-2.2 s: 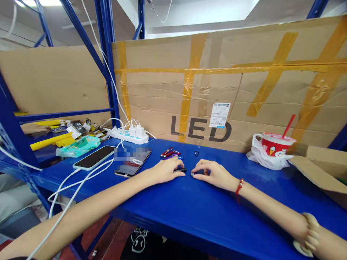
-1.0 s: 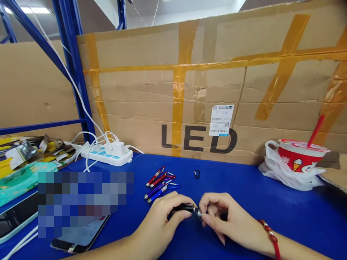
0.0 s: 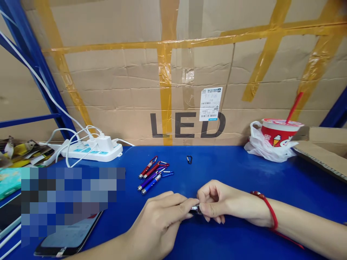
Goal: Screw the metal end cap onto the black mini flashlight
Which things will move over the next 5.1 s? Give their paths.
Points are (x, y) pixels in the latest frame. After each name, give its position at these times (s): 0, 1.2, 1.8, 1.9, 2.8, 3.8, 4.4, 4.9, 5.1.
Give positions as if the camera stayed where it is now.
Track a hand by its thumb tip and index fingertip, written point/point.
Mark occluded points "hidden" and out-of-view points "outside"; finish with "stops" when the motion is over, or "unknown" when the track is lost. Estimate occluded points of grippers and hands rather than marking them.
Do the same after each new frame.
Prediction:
black mini flashlight: (191, 209) (180, 197) (179, 198) (180, 198) (180, 200) stops
metal end cap: (199, 209) (191, 194) (191, 195) (192, 194) (192, 197) (193, 199) stops
left hand: (184, 208)/(209, 203) (183, 199)/(192, 205) (182, 199)/(195, 198) (183, 200)/(196, 199) (185, 204)/(196, 205) (184, 203)/(196, 204) (186, 205)/(199, 204) stops
right hand: (196, 210)/(207, 218) (188, 201)/(189, 197) (188, 200)/(192, 198) (188, 199)/(191, 198) (188, 200)/(191, 199) (188, 202)/(193, 201) stops

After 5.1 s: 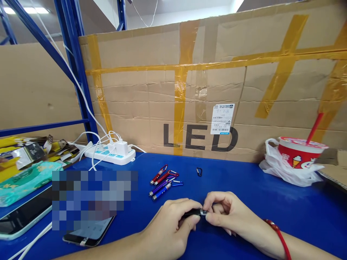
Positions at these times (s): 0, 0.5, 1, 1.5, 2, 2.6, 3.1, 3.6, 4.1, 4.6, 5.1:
black mini flashlight: (192, 213) (194, 213) (196, 215) (195, 215) (196, 215) (194, 216) (194, 215) (191, 215) (192, 215) (188, 205) (187, 203)
metal end cap: (204, 213) (205, 213) (207, 213) (207, 214) (207, 214) (206, 215) (206, 215) (203, 214) (203, 213) (199, 203) (196, 202)
left hand: (197, 217)/(209, 219) (197, 216)/(208, 220) (199, 217)/(206, 234) (200, 218)/(210, 224) (201, 218)/(209, 230) (200, 220)/(211, 219) (200, 224)/(210, 220) (199, 224)/(205, 217) (198, 220)/(212, 216) (196, 209)/(202, 209) (192, 205)/(196, 210)
right hand: (200, 215)/(205, 214) (200, 214)/(206, 214) (204, 216)/(209, 216) (204, 216)/(208, 217) (203, 214)/(209, 216) (204, 215)/(208, 218) (204, 217)/(208, 218) (200, 222)/(211, 223) (196, 221)/(213, 227) (200, 204)/(205, 209) (199, 207)/(196, 204)

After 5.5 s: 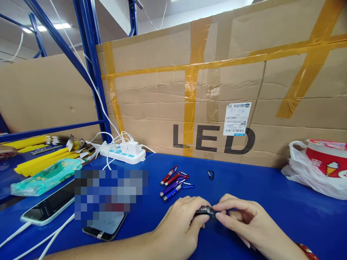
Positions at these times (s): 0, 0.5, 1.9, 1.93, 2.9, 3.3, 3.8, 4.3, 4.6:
black mini flashlight: (202, 211) (204, 216) (206, 223) (206, 223) (208, 219) (212, 232) (215, 235) (214, 228) (209, 221)
metal end cap: (213, 212) (215, 217) (218, 227) (218, 227) (219, 222) (222, 235) (221, 236) (219, 228) (217, 220)
left hand: (204, 215)/(212, 221) (207, 221)/(216, 224) (212, 227)/(217, 228) (212, 227)/(218, 228) (214, 222)/(220, 229) (213, 234)/(218, 248) (215, 238)/(223, 247) (214, 232)/(226, 238) (209, 221)/(216, 238)
right hand: (214, 215)/(210, 216) (213, 220)/(211, 219) (212, 228)/(222, 236) (212, 228)/(222, 236) (214, 222)/(225, 229) (214, 232)/(226, 245) (214, 233)/outside (213, 225)/(223, 248) (211, 224)/(225, 245)

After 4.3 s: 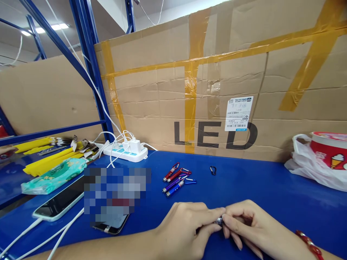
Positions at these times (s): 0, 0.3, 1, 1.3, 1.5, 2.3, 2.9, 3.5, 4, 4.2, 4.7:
black mini flashlight: (216, 221) (212, 214) (209, 210) (214, 218) (214, 223) (212, 222) (215, 224) (214, 223) (212, 218) stops
metal end cap: (221, 220) (220, 213) (219, 211) (225, 223) (225, 228) (223, 226) (224, 227) (224, 227) (222, 221) stops
left hand: (216, 225)/(229, 229) (212, 214)/(219, 230) (210, 213)/(219, 216) (214, 221)/(225, 231) (216, 229)/(224, 231) (214, 227)/(221, 228) (216, 229)/(217, 230) (216, 229)/(220, 229) (215, 224)/(219, 222) (213, 221)/(217, 219) (213, 217)/(217, 229)
right hand: (215, 217)/(226, 239) (214, 217)/(227, 237) (217, 216)/(216, 212) (222, 220)/(225, 225) (220, 223)/(226, 230) (218, 226)/(225, 229) (219, 227)/(226, 230) (218, 225)/(225, 227) (217, 224)/(225, 226) (216, 220)/(223, 223) (216, 220)/(224, 222)

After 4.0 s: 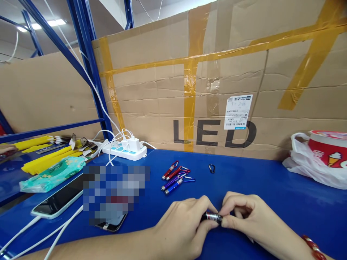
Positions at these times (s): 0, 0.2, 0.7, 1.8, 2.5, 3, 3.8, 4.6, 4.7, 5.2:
black mini flashlight: (210, 216) (209, 214) (210, 213) (213, 218) (209, 212) (206, 210) (207, 212) (206, 207) (205, 205) (207, 208)
metal end cap: (220, 219) (219, 217) (221, 216) (221, 219) (220, 213) (219, 209) (220, 213) (218, 209) (216, 206) (219, 209)
left hand: (213, 221)/(217, 219) (211, 218)/(215, 216) (211, 214)/(215, 226) (215, 220)/(224, 226) (211, 214)/(227, 215) (214, 212)/(224, 212) (213, 215)/(224, 213) (212, 210)/(223, 211) (211, 207)/(221, 207) (212, 209)/(222, 214)
right hand: (215, 222)/(223, 223) (214, 218)/(220, 220) (214, 218)/(222, 219) (216, 220)/(227, 229) (215, 216)/(229, 228) (217, 209)/(238, 230) (218, 215)/(221, 217) (217, 217)/(221, 213) (216, 217)/(218, 209) (219, 214)/(218, 209)

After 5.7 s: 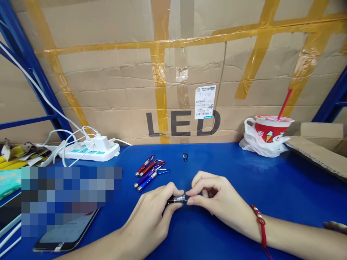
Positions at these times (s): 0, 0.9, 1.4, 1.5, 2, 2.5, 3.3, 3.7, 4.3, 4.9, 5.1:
left hand: (177, 200)/(181, 205) (180, 200)/(192, 194) (180, 199)/(190, 194) (180, 199)/(190, 195) (179, 206)/(181, 207) (179, 208)/(190, 203) (179, 209)/(188, 202) (179, 209)/(189, 203) (179, 204)/(187, 196) (178, 202)/(183, 193) (179, 202)/(184, 194)
right hand: (183, 199)/(187, 199) (184, 197)/(193, 204) (185, 197)/(185, 193) (185, 197)/(185, 194) (183, 199)/(188, 206) (182, 202)/(192, 210) (180, 202)/(192, 210) (180, 202)/(192, 209) (179, 201)/(190, 206) (178, 200)/(186, 203) (178, 200)/(186, 204)

